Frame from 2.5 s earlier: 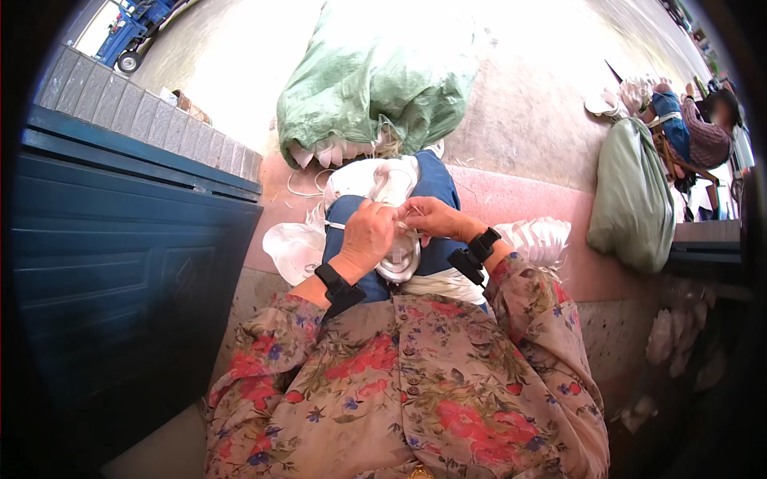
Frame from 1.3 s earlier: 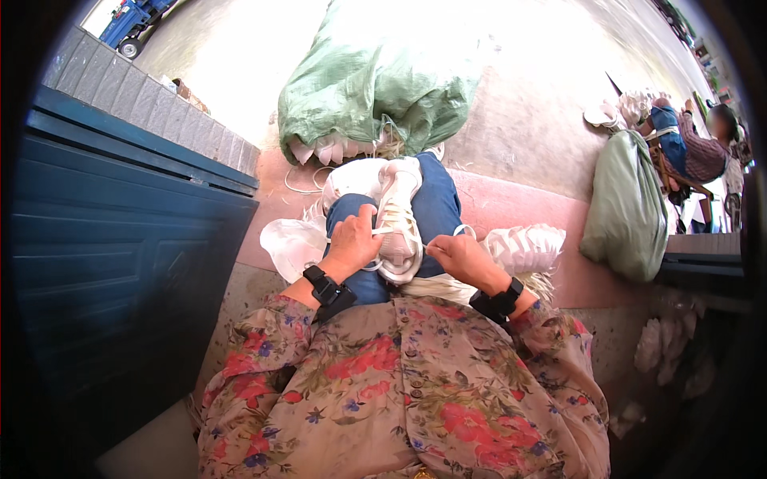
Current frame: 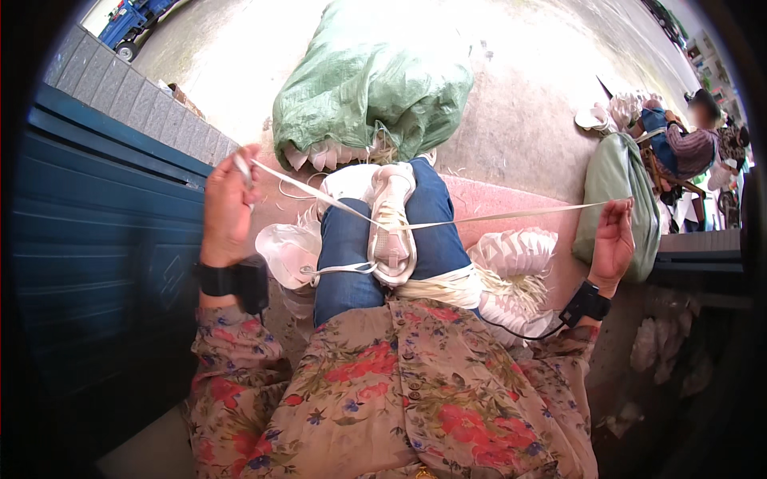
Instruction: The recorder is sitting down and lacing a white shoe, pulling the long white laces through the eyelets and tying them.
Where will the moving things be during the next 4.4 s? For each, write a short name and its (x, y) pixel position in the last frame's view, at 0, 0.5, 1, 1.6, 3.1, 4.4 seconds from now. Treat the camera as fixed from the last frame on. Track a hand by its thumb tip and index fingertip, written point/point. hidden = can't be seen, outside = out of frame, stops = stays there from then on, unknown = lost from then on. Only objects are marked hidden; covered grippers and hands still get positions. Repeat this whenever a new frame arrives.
left hand: (242, 158)/(255, 154) (326, 214)/(332, 216) (360, 231)/(364, 230) (364, 228)/(362, 230) (378, 235)/(368, 232) (358, 229)/(357, 227)
right hand: (629, 214)/(629, 199) (454, 237)/(448, 233) (424, 235)/(424, 238) (421, 237)/(420, 238) (413, 240)/(423, 242) (486, 163)/(480, 174)

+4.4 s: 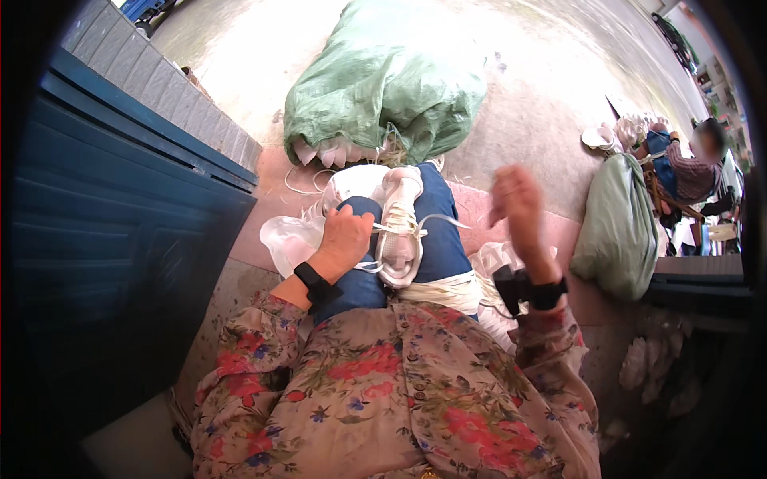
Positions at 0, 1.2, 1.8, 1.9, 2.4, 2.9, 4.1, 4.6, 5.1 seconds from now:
long white shoelace: (401, 224) (398, 231) (437, 229) (428, 228) (406, 227) (405, 227) (393, 227) (395, 224) (404, 229)
left hand: (365, 229)/(364, 227) (366, 229)/(370, 221) (403, 245)/(410, 248) (333, 185)/(340, 195) (361, 240)/(363, 247) (362, 239)/(359, 241) (378, 236)/(373, 243) (384, 246)/(385, 242) (401, 221)/(397, 221)
right hand: (500, 173)/(493, 184) (492, 183)/(481, 194) (486, 138)/(480, 148) (552, 141)/(548, 153) (430, 248)/(425, 249) (429, 246)/(428, 248) (426, 246)/(425, 249) (422, 248)/(421, 243) (417, 226)/(417, 226)

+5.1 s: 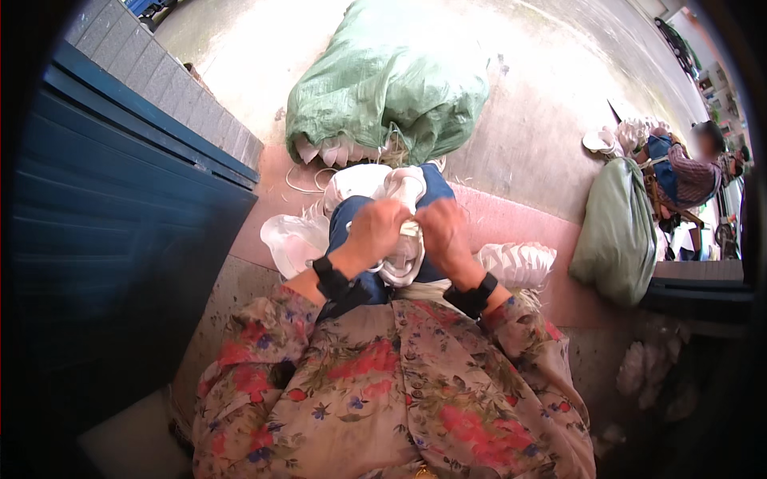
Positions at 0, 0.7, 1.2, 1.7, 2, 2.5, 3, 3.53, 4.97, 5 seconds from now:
long white shoelace: (409, 225) (389, 223) (389, 223) (389, 223) hidden hidden hidden hidden hidden hidden
white shoe upper: (294, 243) (293, 248) (238, 216) (355, 195) (376, 205) (406, 226) (398, 227) (400, 224) stops
long white shoelace: hidden hidden (458, 209) hidden hidden hidden (460, 268) (465, 270) (458, 224) (457, 224)
left hand: (404, 220)/(400, 219) (279, 248)/(267, 244) (219, 217)/(213, 195) (296, 177)/(290, 158) (330, 244)/(332, 245) (368, 275)/(372, 256) (372, 281)/(377, 257) (387, 282)/(398, 259) (401, 281)/(401, 279) (397, 291)/(398, 288)
right hand: (420, 224)/(419, 225) (442, 290)/(446, 285) (495, 206)/(488, 188) (356, 207)/(351, 200) (382, 221)/(375, 210) (432, 231)/(422, 224) (407, 255)/(408, 258) (417, 243)/(412, 250) (434, 240)/(429, 225) (438, 240)/(435, 227)

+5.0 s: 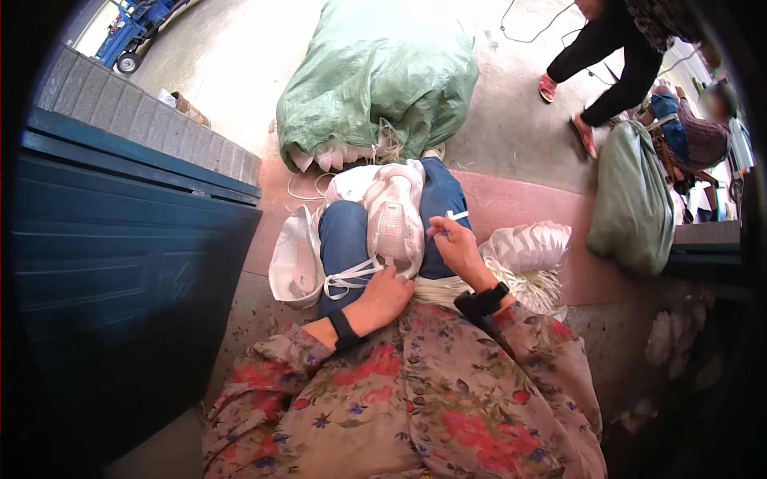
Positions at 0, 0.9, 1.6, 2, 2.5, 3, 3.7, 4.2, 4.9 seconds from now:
white shoe upper: (395, 223) (392, 221) (395, 207) (395, 207) (397, 223) stops
long white shoelace: (455, 217) (444, 217) (454, 255) (428, 247) (399, 210) (396, 208) stops
left hand: (401, 293)/(402, 290) (379, 236)/(371, 236) (408, 241)/(409, 251) (420, 255)/(420, 262) (391, 212)/(385, 209) (391, 211)/(386, 207) (390, 212)/(383, 208) (388, 211)/(384, 204) (362, 200)/(363, 194)
right hand: (437, 236)/(433, 223) (410, 248)/(418, 232) (402, 277)/(402, 277) (444, 195)/(431, 195) (412, 211)/(411, 209) (411, 212)/(410, 211) (402, 210)/(406, 210) (404, 202)/(402, 201) (413, 213)/(410, 198)

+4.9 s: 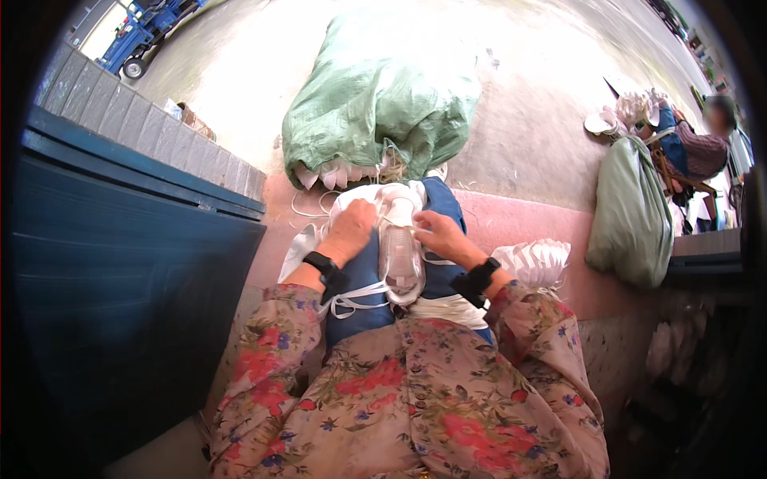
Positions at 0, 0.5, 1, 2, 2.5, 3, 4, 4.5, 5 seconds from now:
long white shoelace: (399, 224) (393, 228) (401, 227) (397, 227) (400, 226) (402, 228) (418, 222) stops
left hand: (369, 220)/(371, 214) (113, 275)/(113, 270) (333, 222)/(334, 212) (376, 228)/(376, 227) (384, 228)/(380, 229) (384, 241)/(380, 233) (383, 240)/(383, 234) (382, 240)/(383, 235) (387, 229)/(384, 227)
right hand: (418, 233)/(416, 218) (630, 219)/(625, 206) (505, 218)/(499, 222) (418, 231)/(414, 235) (416, 236)/(422, 231) (419, 239)/(417, 233) (396, 236)/(400, 232) (399, 239)/(400, 240) (403, 235)/(403, 237)

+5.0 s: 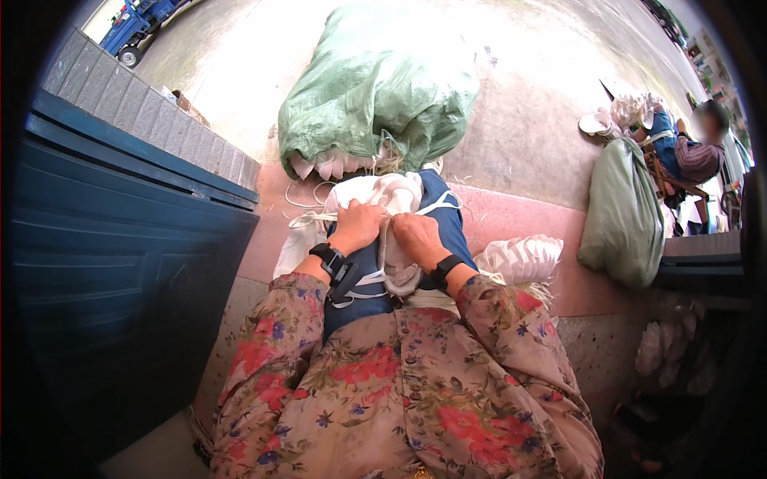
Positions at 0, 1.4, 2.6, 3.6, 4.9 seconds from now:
long white shoelace: (417, 213) (413, 217) (404, 212) (448, 207) (411, 217)
left hand: (384, 220)/(381, 218) (376, 217)/(379, 210) (407, 224)/(404, 218) (392, 197)/(396, 187) (238, 149)/(234, 165)
right hand: (400, 226)/(400, 228) (395, 238)/(398, 239) (409, 217)/(403, 212) (678, 98)/(656, 66) (694, 68)/(682, 33)

